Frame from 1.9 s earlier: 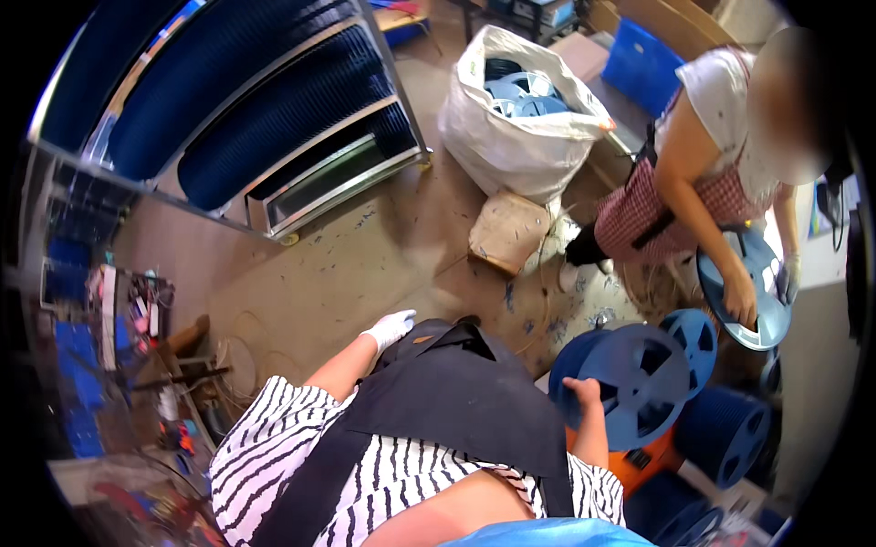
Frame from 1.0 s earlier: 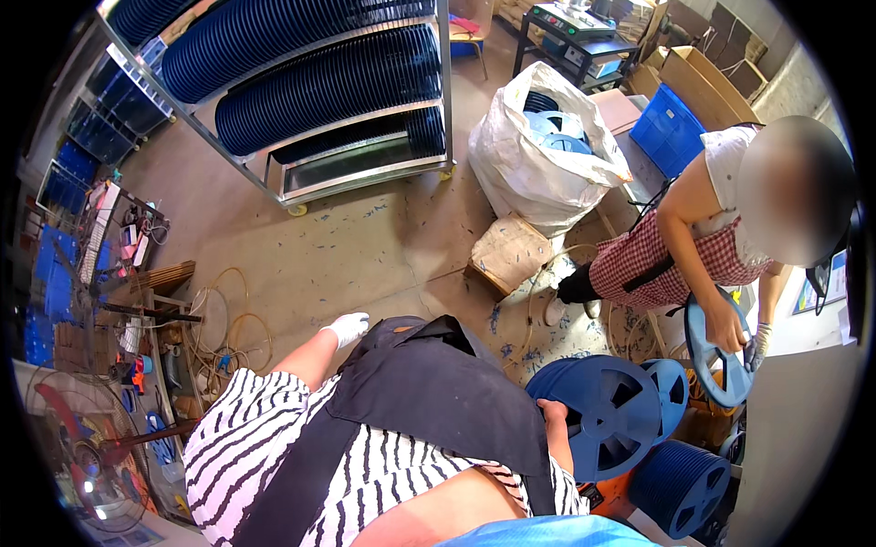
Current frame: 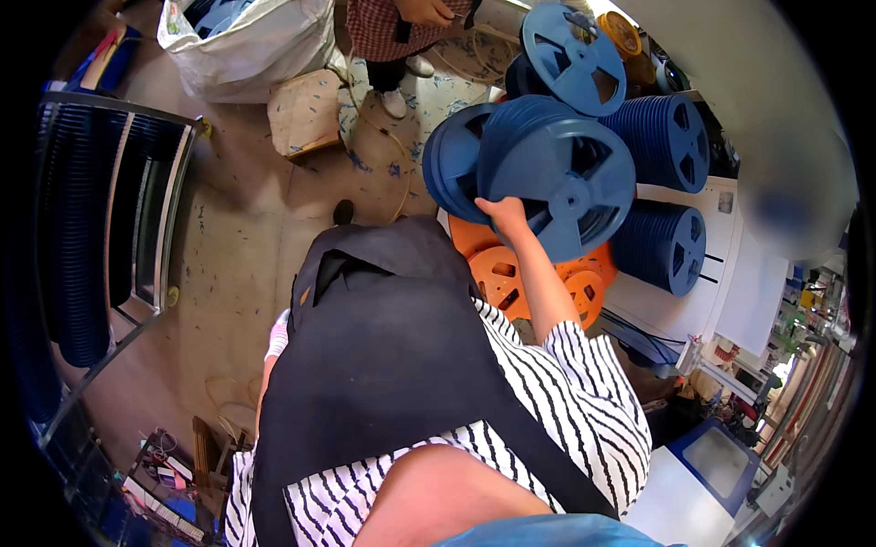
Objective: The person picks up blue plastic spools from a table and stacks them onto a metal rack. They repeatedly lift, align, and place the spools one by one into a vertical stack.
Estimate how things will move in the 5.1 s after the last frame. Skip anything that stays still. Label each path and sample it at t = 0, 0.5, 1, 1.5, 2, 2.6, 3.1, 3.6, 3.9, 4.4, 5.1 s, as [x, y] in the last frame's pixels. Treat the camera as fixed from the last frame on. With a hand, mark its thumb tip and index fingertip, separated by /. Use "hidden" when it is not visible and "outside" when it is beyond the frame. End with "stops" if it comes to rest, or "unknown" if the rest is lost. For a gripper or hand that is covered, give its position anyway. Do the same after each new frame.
stack of blue plastic spools: [564, 189] [482, 248] [203, 242] [166, 244] [151, 181] [146, 210] [153, 248] [150, 251] [169, 254] [164, 242] [164, 234]
small bunch of blue spools: hidden hidden hidden hidden hidden hidden hidden [114, 225] [101, 233] [98, 227] [90, 222]
left hand: [287, 311]/[294, 307] [288, 279]/[287, 268] [223, 335]/[216, 320] [168, 329]/[162, 315] [126, 218]/[127, 201] [138, 271]/[140, 264] [128, 250]/[131, 232] [113, 249]/[132, 224] [93, 256]/[119, 244] [90, 238]/[111, 222] [92, 235]/[112, 213]
right hand: [475, 198]/[489, 192] [490, 300]/[480, 273] [273, 248]/[261, 255] [192, 224]/[195, 234] [178, 147]/[174, 165] [149, 245]/[155, 242] [161, 310]/[161, 301] [150, 282]/[161, 258] [180, 306]/[179, 287] [171, 323]/[176, 307] [180, 315]/[178, 306]

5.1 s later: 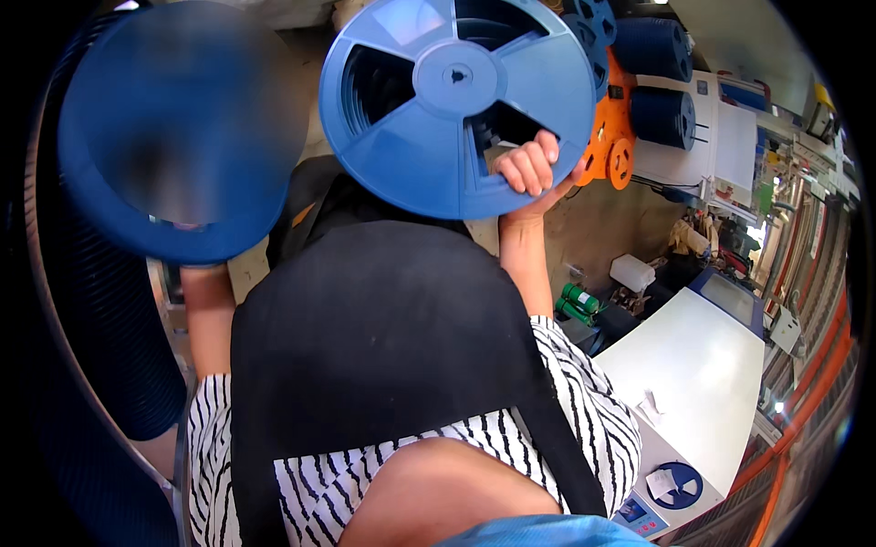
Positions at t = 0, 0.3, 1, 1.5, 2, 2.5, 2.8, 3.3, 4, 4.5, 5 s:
stack of blue plastic spools: [457, 93] [466, 99] [453, 123] [450, 105] [447, 111] [399, 112] [429, 128] [447, 150] [388, 166] [348, 127] [310, 112]
small bunch of blue spools: [185, 131] [382, 109] [190, 132] [168, 151] [185, 171] [298, 135] [243, 153] [223, 165] [234, 147] [207, 124] [197, 117]
left hand: [203, 145]/[236, 107] [396, 137]/[369, 86] [196, 166]/[259, 122] [157, 209]/[207, 148] [198, 178]/[242, 147] [339, 154]/[362, 148] [263, 167]/[300, 134] [219, 185]/[280, 144] [239, 162]/[227, 161] [208, 126]/[206, 128] [200, 111]/[205, 111]
right hand: [587, 162]/[557, 160] [503, 140]/[451, 136] [567, 165]/[541, 166] [575, 178]/[547, 181] [581, 178]/[549, 177] [339, 216]/[326, 189] [458, 147]/[440, 131] [519, 143]/[495, 137] [415, 169]/[405, 175] [367, 135]/[360, 141] [325, 112]/[319, 117]

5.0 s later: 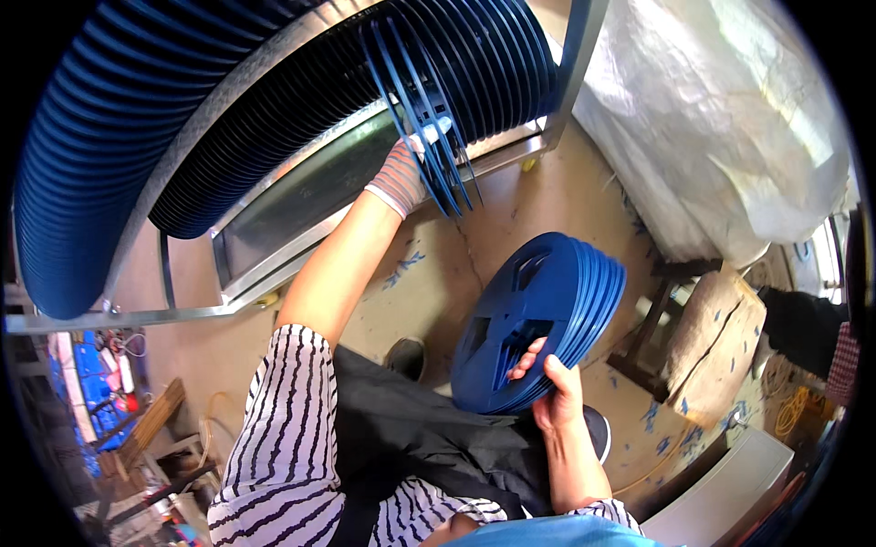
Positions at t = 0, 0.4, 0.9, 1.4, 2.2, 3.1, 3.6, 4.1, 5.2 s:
stack of blue plastic spools: [537, 323] [508, 327] [493, 330] [488, 278] [458, 276] [420, 309] [429, 309] [445, 313] [528, 281]
small bunch of blue spools: [419, 116] [406, 92] [373, 91] [378, 91] hidden hidden hidden hidden hidden
left hand: [439, 118]/[446, 127] [415, 80]/[426, 87] [352, 70]/[389, 74] [345, 265]/[354, 248] [353, 309]/[351, 271] [250, 298]/[264, 271] [391, 400]/[398, 378] [418, 329]/[389, 271] [222, 341]/[282, 278]
right hand: [550, 357]/[535, 344] [515, 350]/[505, 344] [500, 348]/[490, 344] [617, 319]/[570, 330] [616, 338]/[566, 351] [594, 357]/[542, 377] [601, 360]/[545, 378] [597, 373]/[535, 371] [667, 387]/[626, 386]

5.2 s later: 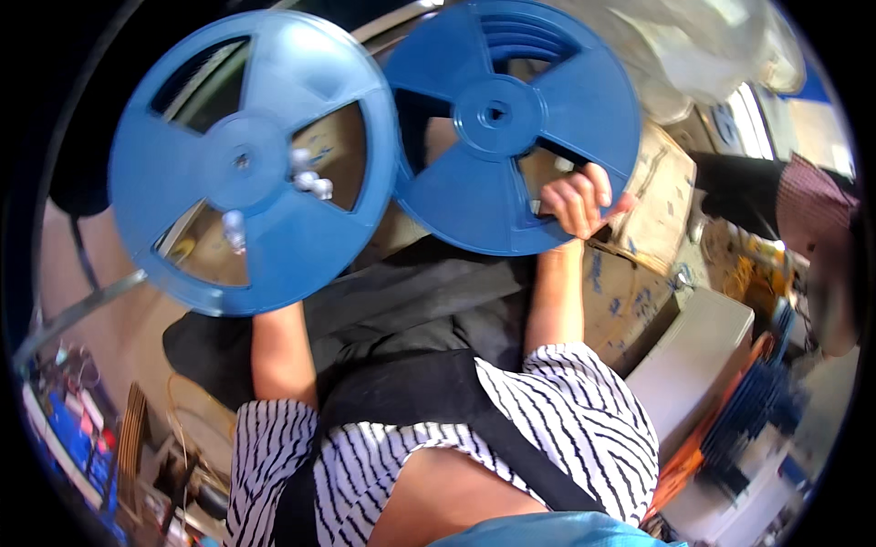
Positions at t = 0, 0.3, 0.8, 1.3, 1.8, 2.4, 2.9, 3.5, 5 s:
stack of blue plastic spools: [506, 123] [504, 129] [436, 132] [490, 170] [495, 132] [478, 114] [462, 116] hidden hidden
small bunch of blue spools: [252, 161] [255, 165] [354, 146] [244, 215] [194, 212] [217, 196] [285, 180] [231, 191] [206, 56]
blue plastic spool: hidden hidden hidden hidden hidden hidden hidden [420, 115] [331, 109]
blue plastic spool: hidden hidden hidden hidden hidden hidden hidden [509, 85] [478, 134]
left hand: [227, 221]/[284, 144] [248, 175]/[286, 143] [395, 178]/[393, 138] [249, 212]/[307, 159] [243, 198]/[297, 145] [197, 212]/[225, 151] [336, 172]/[326, 149] [308, 191]/[333, 145] [242, 53]/[244, 40]
right hand: [640, 202]/[607, 199] [635, 197]/[607, 196] [443, 210]/[390, 191] [534, 120]/[503, 124] [578, 136]/[536, 140] [614, 161]/[589, 153] [560, 159]/[500, 147] [571, 152]/[522, 149] [525, 142]/[495, 147]

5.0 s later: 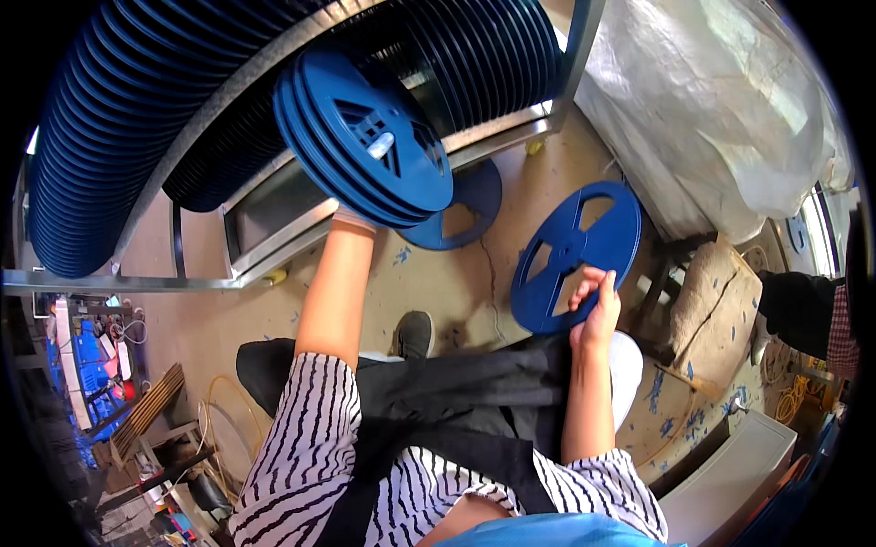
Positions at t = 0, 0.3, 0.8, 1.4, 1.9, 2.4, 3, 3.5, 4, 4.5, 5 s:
small bunch of blue spools: [364, 137] [393, 99] [420, 73] [420, 77] [437, 79] [437, 79] hidden hidden hidden hidden hidden
blue plastic spool: [454, 205] [454, 205] [454, 205] [454, 205] [454, 205] [454, 205] [451, 207] [522, 252] hidden [743, 354] hidden
blue plastic spool: [575, 256] [564, 274] [567, 278] [570, 283] [553, 253] [310, 227] [275, 279] [295, 261] [329, 240] [334, 242] [351, 234]
left hand: [386, 136]/[387, 121] [419, 101]/[418, 90] [404, 60]/[425, 61] [386, 71]/[412, 71] [462, 278]/[457, 234] [345, 239]/[354, 225] [298, 283]/[318, 283] [306, 260]/[329, 264] [349, 242]/[370, 254] [351, 238]/[371, 251] [364, 234]/[378, 240]
right hand: [614, 269]/[588, 270] [603, 292]/[577, 293] unknown

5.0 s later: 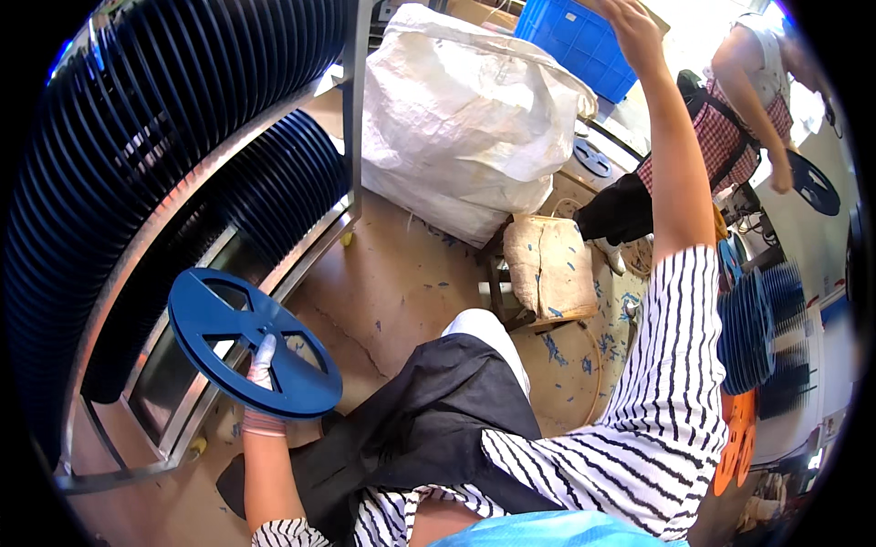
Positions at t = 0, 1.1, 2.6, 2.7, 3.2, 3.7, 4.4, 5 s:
blue plastic spool: [256, 342] [210, 283] [220, 281] [231, 285] [244, 281] [191, 298] [192, 258] [200, 271]
small bunch of blue spools: hidden [243, 214] [278, 249] [270, 247] [260, 242] [303, 250] [313, 263] [342, 272]
left hand: [265, 337]/[274, 340] [220, 272]/[211, 278] [236, 280]/[230, 278] [250, 279]/[237, 277] [259, 287]/[243, 278] [196, 293]/[208, 289] [275, 295]/[218, 259] [333, 327]/[318, 271]
right hand: [606, 8]/outside [254, 215]/[252, 208] [314, 259]/[318, 242] [304, 266]/[308, 246] [291, 280]/[291, 259] [351, 275]/[351, 255] [358, 275]/[354, 257] [351, 293]/[334, 289]

